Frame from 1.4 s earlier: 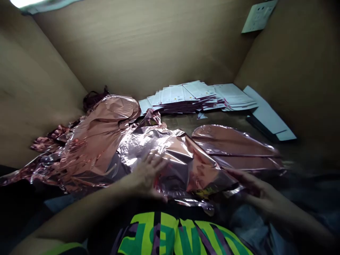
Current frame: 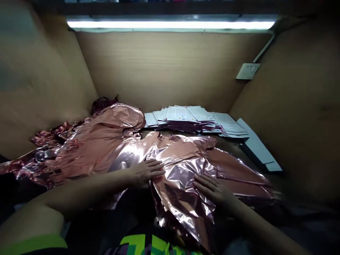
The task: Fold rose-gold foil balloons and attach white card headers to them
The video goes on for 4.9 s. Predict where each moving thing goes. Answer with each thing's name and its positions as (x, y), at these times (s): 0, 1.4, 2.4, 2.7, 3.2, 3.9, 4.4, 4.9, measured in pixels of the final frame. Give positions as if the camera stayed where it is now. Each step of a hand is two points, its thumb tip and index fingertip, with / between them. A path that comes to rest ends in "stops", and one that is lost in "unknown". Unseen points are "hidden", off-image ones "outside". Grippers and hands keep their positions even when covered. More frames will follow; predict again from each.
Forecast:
rose-gold foil balloon: (182, 177) (186, 164) (175, 170) (179, 170) (182, 170) (170, 175) (177, 181) (176, 163)
left hand: (154, 185)/(165, 173) (169, 185)/(172, 185) (162, 161)/(152, 165) (169, 170)/(167, 157) (173, 172)/(162, 155) (166, 169)/(159, 167) (173, 187)/(165, 180) (164, 152)/(163, 156)

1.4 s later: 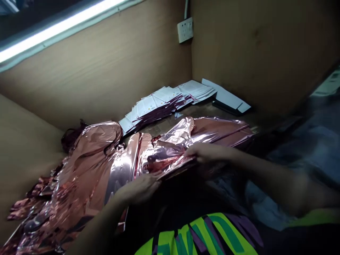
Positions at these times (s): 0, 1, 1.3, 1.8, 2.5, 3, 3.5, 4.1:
rose-gold foil balloon: (170, 151) (166, 161) (170, 158) (173, 155) (165, 167) (171, 169) (160, 155) (162, 156)
left hand: (161, 179)/(167, 176) (150, 160)/(145, 167) (161, 163)/(155, 152) (165, 162)/(150, 153) (157, 165)/(151, 166) (167, 178)/(161, 174) (144, 153)/(147, 155) (146, 160)/(146, 165)

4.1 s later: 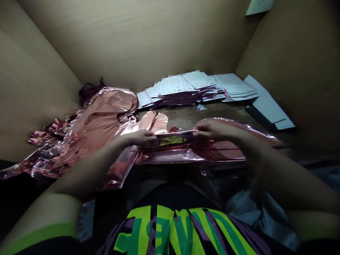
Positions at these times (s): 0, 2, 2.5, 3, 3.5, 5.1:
rose-gold foil balloon: (173, 142) (170, 157) (167, 139) (166, 145) (172, 152) (164, 148)
right hand: (193, 136)/(197, 138) (180, 160)/(175, 156) (183, 163)/(179, 161) (173, 171)/(167, 156) (179, 163)/(172, 157) (164, 142)/(162, 134)

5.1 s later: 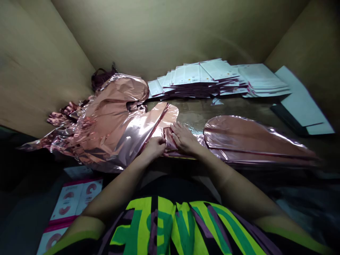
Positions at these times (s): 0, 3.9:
left hand: (167, 146)/(167, 144) (157, 112)/(169, 114)

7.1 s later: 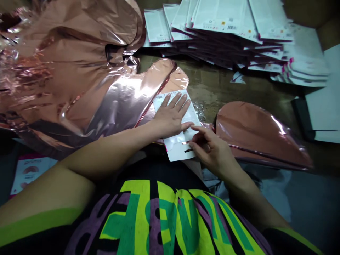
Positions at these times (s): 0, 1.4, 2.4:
white card packaging sleeve: (178, 126) (179, 128) (181, 118)
left hand: (194, 124)/(192, 102) (193, 124)/(191, 101) (170, 141)/(179, 133)
right hand: (193, 141)/(191, 125) (195, 172)/(191, 150) (189, 142)/(191, 135)

